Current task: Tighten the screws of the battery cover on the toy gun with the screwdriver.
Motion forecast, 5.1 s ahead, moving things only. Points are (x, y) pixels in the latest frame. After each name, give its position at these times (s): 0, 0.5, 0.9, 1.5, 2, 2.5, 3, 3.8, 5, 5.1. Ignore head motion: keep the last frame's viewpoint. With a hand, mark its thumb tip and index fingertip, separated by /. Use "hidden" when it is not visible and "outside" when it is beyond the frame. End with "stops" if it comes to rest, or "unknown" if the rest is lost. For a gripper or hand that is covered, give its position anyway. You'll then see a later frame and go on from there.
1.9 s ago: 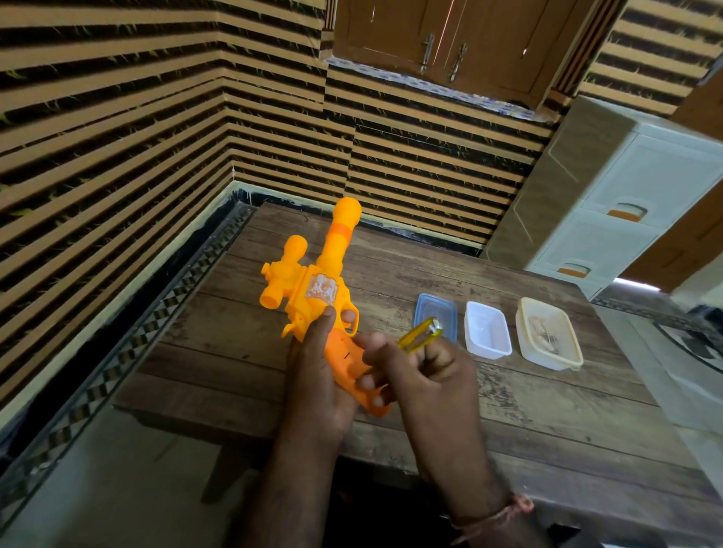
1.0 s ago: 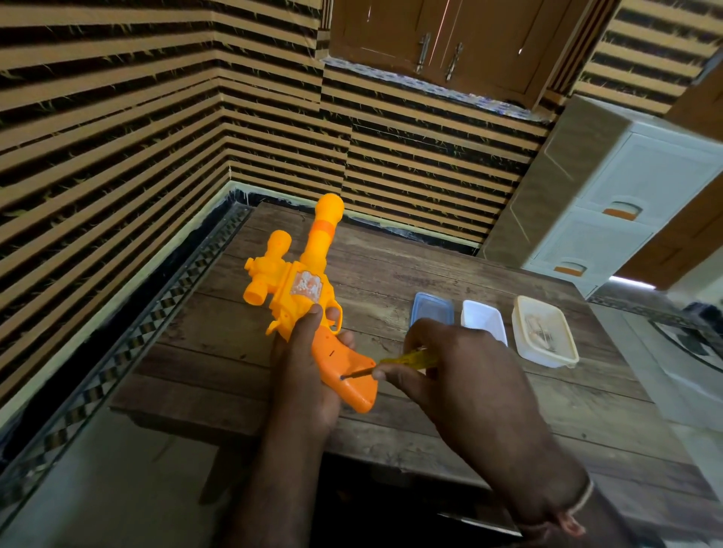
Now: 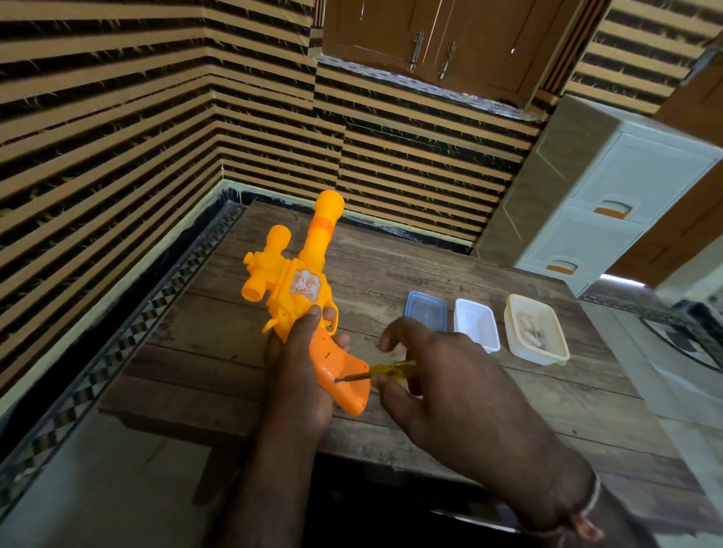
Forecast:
orange toy gun: (303, 292) (300, 291) (300, 292) (294, 291) (296, 291) (290, 293) stops
yellow screwdriver: (382, 372) (381, 372) (378, 373) (377, 371) (373, 374) (376, 375) (374, 369) (373, 375) (366, 371) (368, 370)
left hand: (319, 308)/(315, 296) (312, 310)/(312, 297) (316, 308)/(316, 297) (309, 307)/(310, 296) (312, 309)/(307, 296) (303, 309)/(308, 298) stops
right hand: (370, 370)/(378, 342) (386, 382)/(383, 355) (377, 386)/(376, 351) (352, 379)/(371, 346) (366, 385)/(373, 359) (355, 374)/(380, 370) (360, 361)/(383, 359) (350, 373)/(380, 369) (353, 383)/(365, 358) (345, 383)/(357, 343)

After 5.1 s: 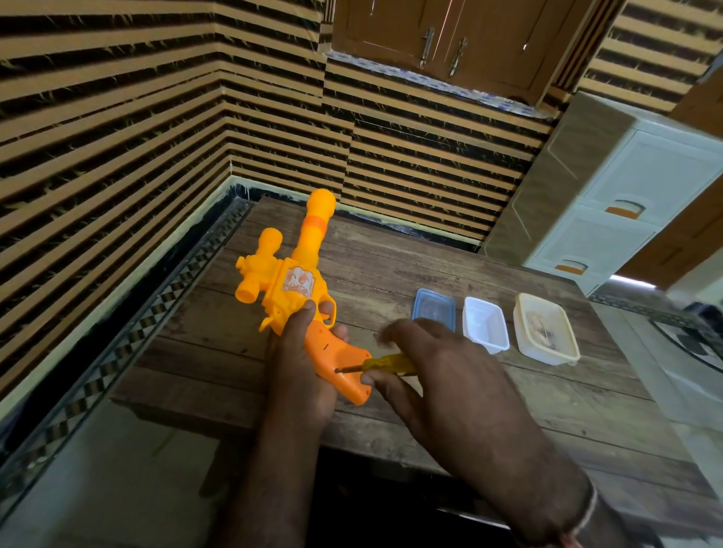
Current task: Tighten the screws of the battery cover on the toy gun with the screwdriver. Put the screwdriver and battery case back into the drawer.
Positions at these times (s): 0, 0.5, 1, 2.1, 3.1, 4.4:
orange toy gun: (297, 288) (299, 289) (299, 289) (293, 286) (284, 307) (290, 308)
yellow screwdriver: (380, 365) (377, 366) (378, 364) (405, 332) stops
left hand: (310, 306)/(315, 294) (314, 302)/(318, 296) (315, 301)/(322, 297) (303, 294)/(321, 291) (246, 303)/(253, 303) (374, 323)/(379, 293)
right hand: (357, 378)/(369, 338) (338, 381)/(365, 337) (334, 369)/(389, 361) (335, 375)/(340, 314) (330, 373)/(337, 321) (424, 330)/(424, 320)

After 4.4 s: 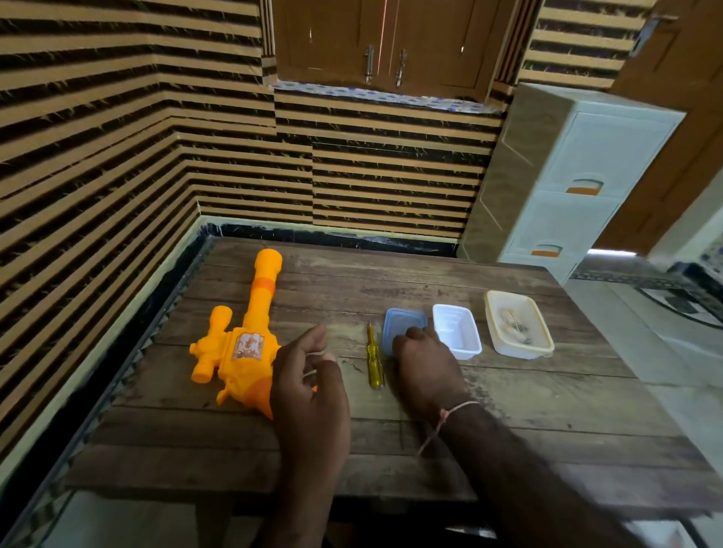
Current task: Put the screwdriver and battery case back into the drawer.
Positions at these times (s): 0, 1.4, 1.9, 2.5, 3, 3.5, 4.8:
blue plastic lid: (403, 328) (468, 326) (470, 331) (419, 418) (428, 422) stops
small white plastic container: (456, 331) (456, 331) (453, 339) (410, 423) (419, 426) (422, 427) (427, 424)
left hand: (328, 355)/(327, 324) (449, 328)/(431, 301) (452, 337)/(432, 305) (389, 387)/(388, 372) (406, 393)/(402, 369) (408, 395)/(405, 367) (421, 375)/(415, 420)
right hand: (392, 348)/(393, 336) (490, 348)/(488, 368) (474, 337)/(479, 347) (435, 418)/(419, 374) (441, 396)/(421, 383) (441, 395)/(423, 393) (461, 372)/(422, 406)

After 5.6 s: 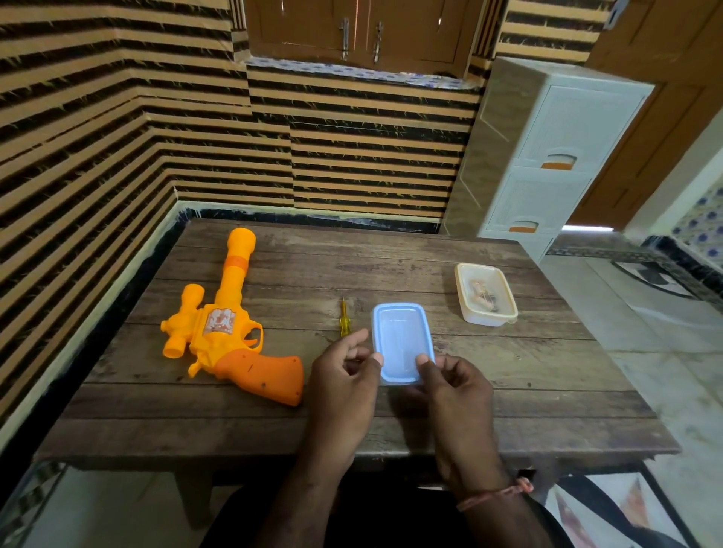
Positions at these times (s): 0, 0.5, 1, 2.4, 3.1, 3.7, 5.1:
yellow screwdriver: (345, 322) (345, 322) (345, 322) hidden (397, 303) (456, 286) (383, 190)
blue plastic lid: (402, 341) (437, 291) (435, 291) (492, 275) (493, 279) (490, 277) (417, 217)
small white plastic container: (402, 348) (435, 302) (433, 301) (490, 288) (490, 290) (487, 288) (416, 226)
cream battery case: (486, 295) (486, 295) (486, 295) (486, 295) (486, 295) (488, 299) (414, 235)
left hand: (380, 352)/(370, 327) (372, 345)/(377, 330) (370, 345)/(378, 331) (365, 314)/(355, 299) (393, 292)/(399, 298) (461, 273)/(453, 273) (384, 194)/(390, 214)
right hand: (417, 358)/(416, 366) (452, 302)/(452, 311) (444, 291)/(450, 310) (509, 282)/(506, 297) (534, 269)/(521, 288) (504, 266)/(500, 281) (431, 202)/(431, 216)

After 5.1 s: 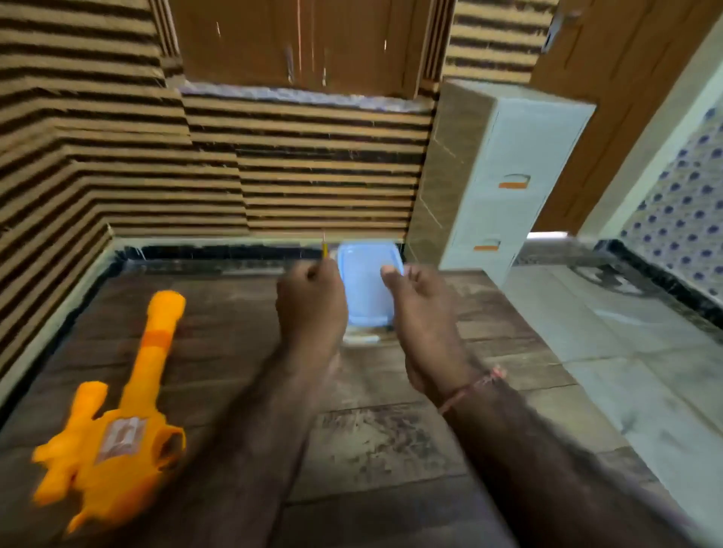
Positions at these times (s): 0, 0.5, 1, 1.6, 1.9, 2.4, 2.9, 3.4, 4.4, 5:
yellow screwdriver: (325, 253) (350, 118) outside outside outside outside outside (541, 59) (524, 83) (527, 91)
blue plastic lid: (369, 282) (400, 138) outside outside outside outside outside (560, 66) (548, 76) (548, 76)
small white plastic container: (369, 294) (398, 153) outside outside outside outside outside (559, 73) (546, 84) (546, 84)
cream battery case: (366, 311) (394, 191) outside outside outside outside (647, 18) (553, 84) (543, 92) (543, 92)
left hand: (328, 256)/(338, 277) (347, 138)/(355, 152) outside outside outside outside (620, 3)/(624, 7) (546, 67)/(551, 68) (525, 85)/(515, 90) (540, 158)/(518, 157)
right hand: (385, 262)/(386, 279) (414, 117)/(412, 148) outside outside outside outside outside (565, 60)/(559, 69) (571, 70)/(571, 83) (554, 163)/(540, 160)

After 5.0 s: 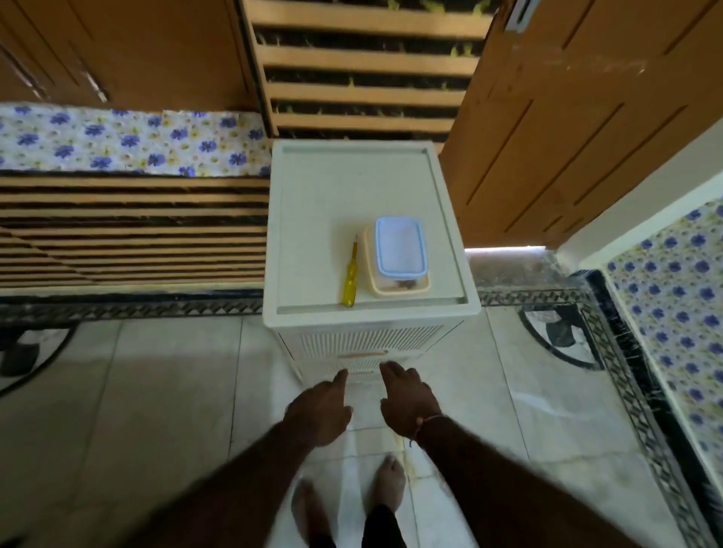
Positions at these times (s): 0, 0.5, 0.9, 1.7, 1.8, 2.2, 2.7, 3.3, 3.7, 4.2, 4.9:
yellow screwdriver: (350, 277) (350, 277) (350, 277) (350, 277) (350, 277) (350, 277) (350, 277) (358, 259) (366, 277) (346, 445) (330, 390)
blue plastic lid: (400, 246) (400, 246) (400, 246) (400, 246) (400, 246) (400, 246) (400, 246) (399, 245) (400, 263) (432, 424) (399, 377)
small white plastic container: (399, 254) (399, 254) (399, 254) (399, 254) (399, 254) (399, 254) (399, 254) (398, 253) (399, 270) (427, 424) (397, 378)
cream battery case: (395, 262) (395, 262) (395, 262) (395, 262) (395, 262) (395, 262) (395, 262) (393, 264) (392, 272) (415, 420) (392, 381)
white drawer flap with orange handle: (364, 341) (366, 342) (365, 368) (374, 368) (374, 356) (373, 332) stops
left hand: (353, 401)/(342, 362) (355, 387)/(345, 343) (352, 428)/(351, 407) (349, 442)/(337, 423) (345, 426)/(331, 405) (348, 352)/(336, 323) (347, 356)/(326, 326) (371, 279)/(344, 260) (370, 295)/(381, 287) (346, 458)/(358, 452) (335, 397)/(334, 395)
right hand: (386, 396)/(384, 358) (373, 388)/(371, 347) (387, 424)/(380, 408) (391, 431)/(402, 423) (390, 414)/(401, 408) (393, 371)/(410, 355) (393, 362)/(418, 351) (402, 231)/(419, 257) (401, 256)/(420, 264) (431, 429)/(433, 409) (399, 376)/(406, 374)

